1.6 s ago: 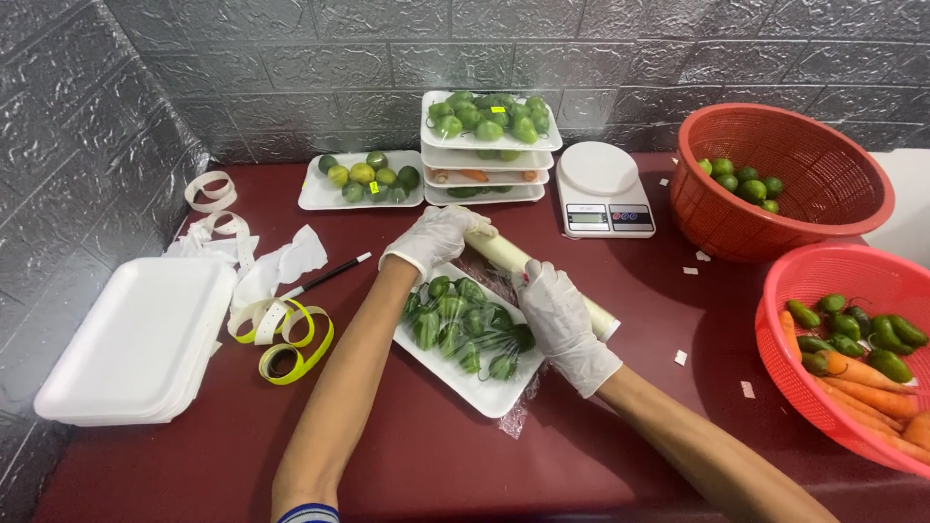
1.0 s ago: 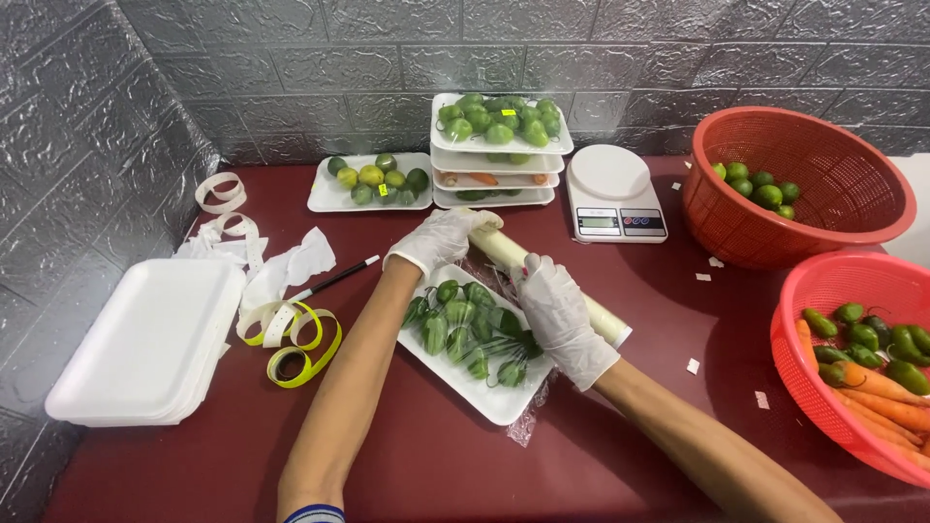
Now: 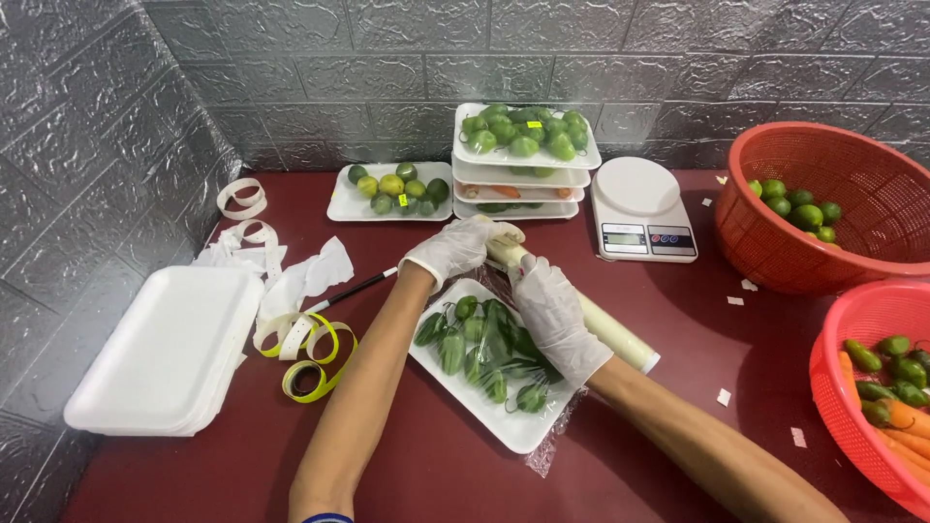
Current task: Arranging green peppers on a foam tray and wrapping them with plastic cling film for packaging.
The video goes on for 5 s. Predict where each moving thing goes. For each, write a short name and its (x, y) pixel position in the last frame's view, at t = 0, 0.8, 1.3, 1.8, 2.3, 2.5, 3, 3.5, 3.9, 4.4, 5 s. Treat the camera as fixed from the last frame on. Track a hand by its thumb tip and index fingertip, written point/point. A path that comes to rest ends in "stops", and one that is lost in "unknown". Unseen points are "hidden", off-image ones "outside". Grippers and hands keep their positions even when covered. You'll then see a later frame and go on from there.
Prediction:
roll of cling film: (571, 299) (573, 298) (561, 284) (571, 287) (574, 284) (576, 284) (568, 269) stops
pink-handled scissors: hidden hidden (566, 302) (680, 376) (708, 377) stops
left hand: (534, 242)/(520, 237) (505, 238)/(526, 233) (513, 227)/(512, 235) (507, 229)/(506, 231) (513, 249)/(514, 227) (510, 234)/(502, 226) (489, 271)/(477, 267) (485, 274)/(480, 263) (483, 274)/(483, 260) (484, 273)/(483, 262) (492, 280)/(488, 275)
right hand: (521, 274)/(530, 271) (500, 246)/(509, 250) (574, 319)/(578, 298) (687, 391)/(674, 365) (600, 363)/(603, 342) (600, 361)/(598, 346) (543, 305)/(535, 293) (509, 282)/(503, 278) (500, 278)/(495, 276) (500, 283)/(499, 284) (496, 296)/(499, 292)

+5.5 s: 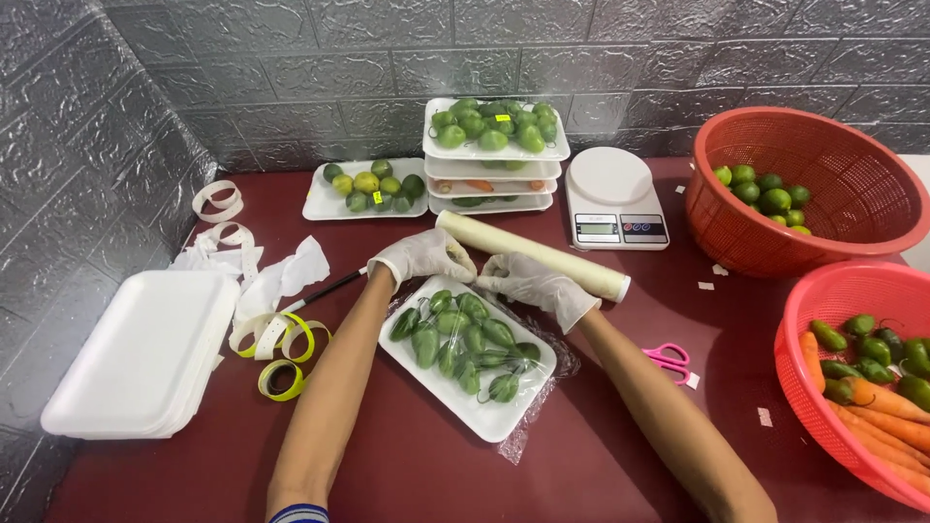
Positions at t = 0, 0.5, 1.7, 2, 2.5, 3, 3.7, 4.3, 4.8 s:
foam tray of green peppers under cling film: (468, 356) (467, 356) (467, 354) (465, 354) (464, 352) (464, 351) (458, 347) (449, 353) (445, 355)
left hand: (477, 283)/(474, 274) (474, 287)/(471, 281) (474, 287)/(470, 281) (472, 285)/(469, 280) (471, 282)/(467, 277) (470, 284)/(465, 279) (483, 301)/(481, 296) (467, 306)/(461, 296) (468, 304)/(462, 298)
right hand: (477, 280)/(481, 280) (485, 296)/(491, 293) (507, 327)/(507, 313) (510, 333)/(512, 319) (505, 321)/(507, 309) (493, 309)/(496, 301) (503, 316)/(502, 305) (492, 311)/(495, 305) (496, 311)/(499, 302)

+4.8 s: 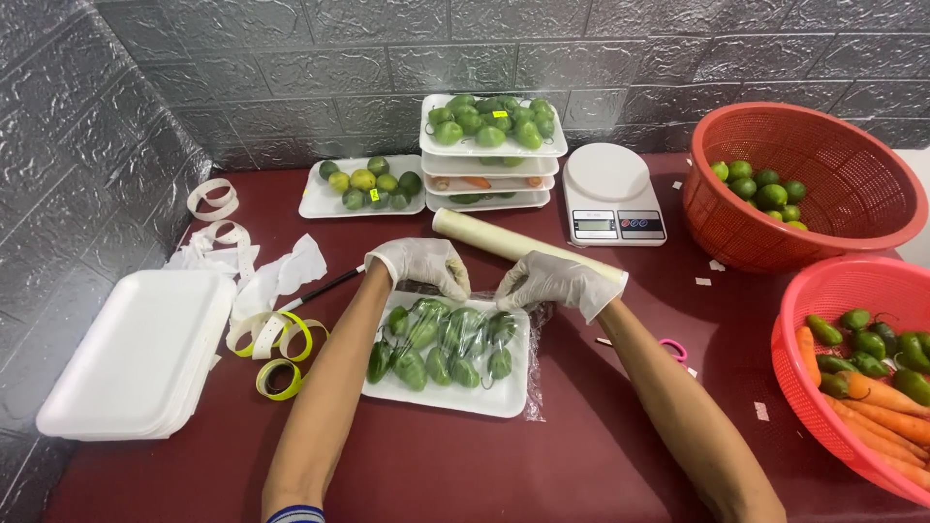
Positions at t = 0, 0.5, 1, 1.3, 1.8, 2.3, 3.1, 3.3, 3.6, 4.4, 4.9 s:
foam tray of green peppers under cling film: (443, 353) (442, 352) (434, 349) (435, 347) (429, 341) (427, 342) (422, 338) stops
left hand: (467, 302)/(461, 296) (481, 305)/(478, 297) (464, 302)/(458, 291) (486, 301)/(482, 293) (468, 283)/(464, 278) (487, 279)/(485, 275) (485, 279)/(481, 279) (480, 278)/(478, 276) (474, 273)/(473, 272) stops
right hand: (494, 309)/(498, 300) (486, 304)/(494, 296) (490, 303)/(496, 292) (492, 298)/(494, 287) (490, 296)/(495, 287) (478, 292)/(487, 283) (479, 300)/(485, 292) (480, 296)/(487, 292) (489, 314)/(493, 301) (484, 328)/(488, 319) (492, 331)/(494, 321)

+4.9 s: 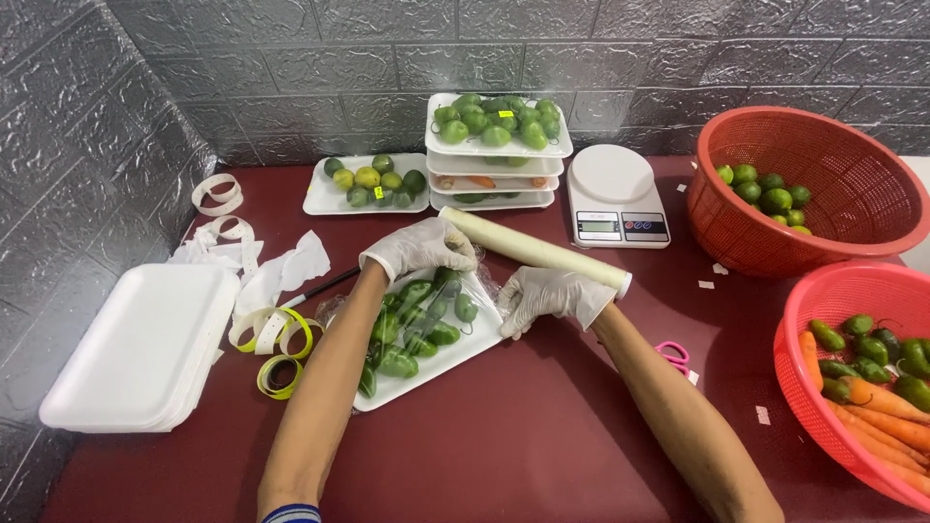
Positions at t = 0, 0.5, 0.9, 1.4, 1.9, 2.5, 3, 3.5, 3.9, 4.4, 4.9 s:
foam tray of green peppers under cling film: (420, 331) (422, 334) (423, 332) (430, 342) (429, 342) (430, 347) (432, 355) (435, 359) (442, 367) (445, 366) (450, 371)
left hand: (475, 269)/(477, 266) (481, 274)/(482, 268) (485, 274)/(483, 269) (495, 279)/(492, 273) (498, 271)/(493, 261) (492, 274)/(492, 259) (484, 301)/(489, 282) (469, 308)/(484, 289) (469, 317)/(487, 296) (453, 309)/(471, 291) (460, 308)/(477, 292)
right hand: (494, 330)/(496, 320) (498, 321)/(497, 310) (490, 315)/(491, 299) (488, 304)/(492, 291) (477, 288)/(483, 278) (485, 293)/(493, 288) (491, 308)/(491, 301) (490, 307)/(493, 300) (500, 332)/(500, 320) (486, 327)/(490, 321) (470, 326)/(473, 310)

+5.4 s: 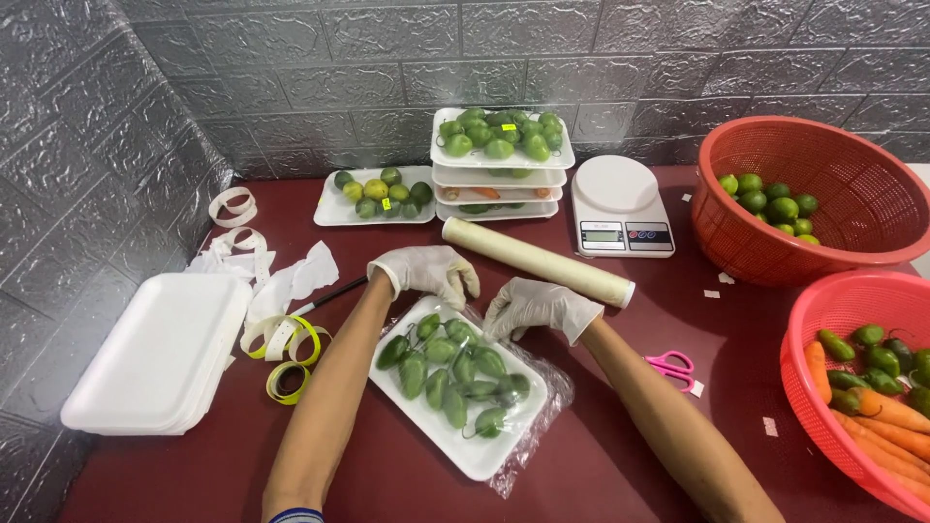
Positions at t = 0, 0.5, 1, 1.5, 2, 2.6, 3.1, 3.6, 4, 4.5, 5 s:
foam tray of green peppers under cling film: (458, 384) (464, 394) (465, 394) (465, 397) (473, 405) (476, 407) stops
left hand: (461, 314)/(475, 294) (475, 317)/(499, 291) (454, 301)/(470, 280) (449, 306)/(464, 282) (482, 310)/(490, 271) (470, 315)/(468, 275) (468, 312)/(466, 269) (467, 307)/(464, 267) (465, 316)/(465, 283) (466, 313)/(466, 275) (455, 322)/(457, 289)
right hand: (484, 344)/(484, 329) (472, 334)/(477, 322) (476, 334)/(476, 324) (476, 339)/(477, 330) (469, 313)/(477, 297) (468, 311)/(473, 297) (466, 297)/(474, 294) (471, 311)/(472, 299) stops

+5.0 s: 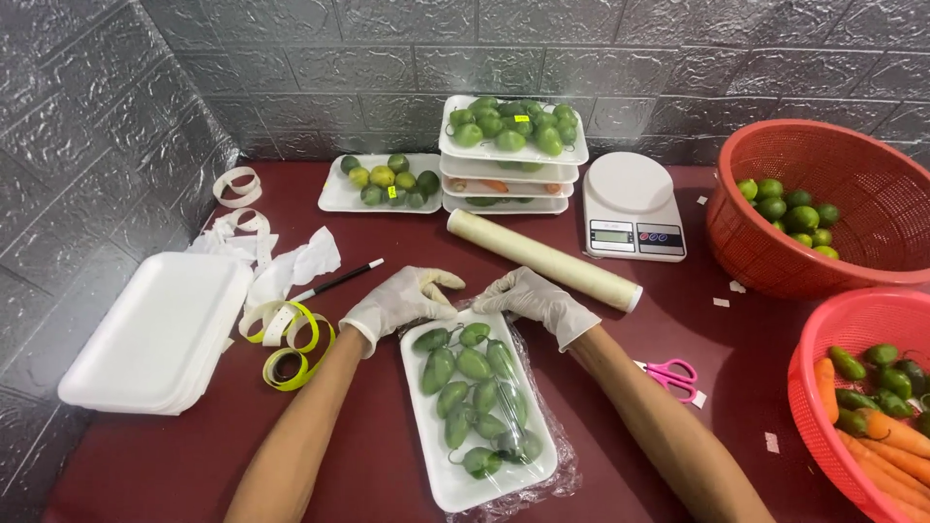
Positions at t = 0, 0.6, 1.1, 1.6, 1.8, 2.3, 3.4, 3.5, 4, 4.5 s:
left hand: (455, 318)/(460, 283) (473, 313)/(469, 275) (470, 301)/(467, 272) (463, 312)/(470, 280) (466, 313)/(469, 278) (459, 318)/(460, 287) (479, 318)/(476, 283) (475, 319)/(473, 281) (454, 312)/(454, 280) (461, 304)/(463, 269)
right hand: (475, 311)/(475, 302) (479, 314)/(481, 307) (481, 314)/(482, 309) (489, 316)/(487, 310) (476, 326)/(475, 314) (487, 327)/(488, 319) (483, 320)/(486, 314) (492, 310)/(493, 308) (504, 305)/(506, 292) (489, 313)/(488, 305)

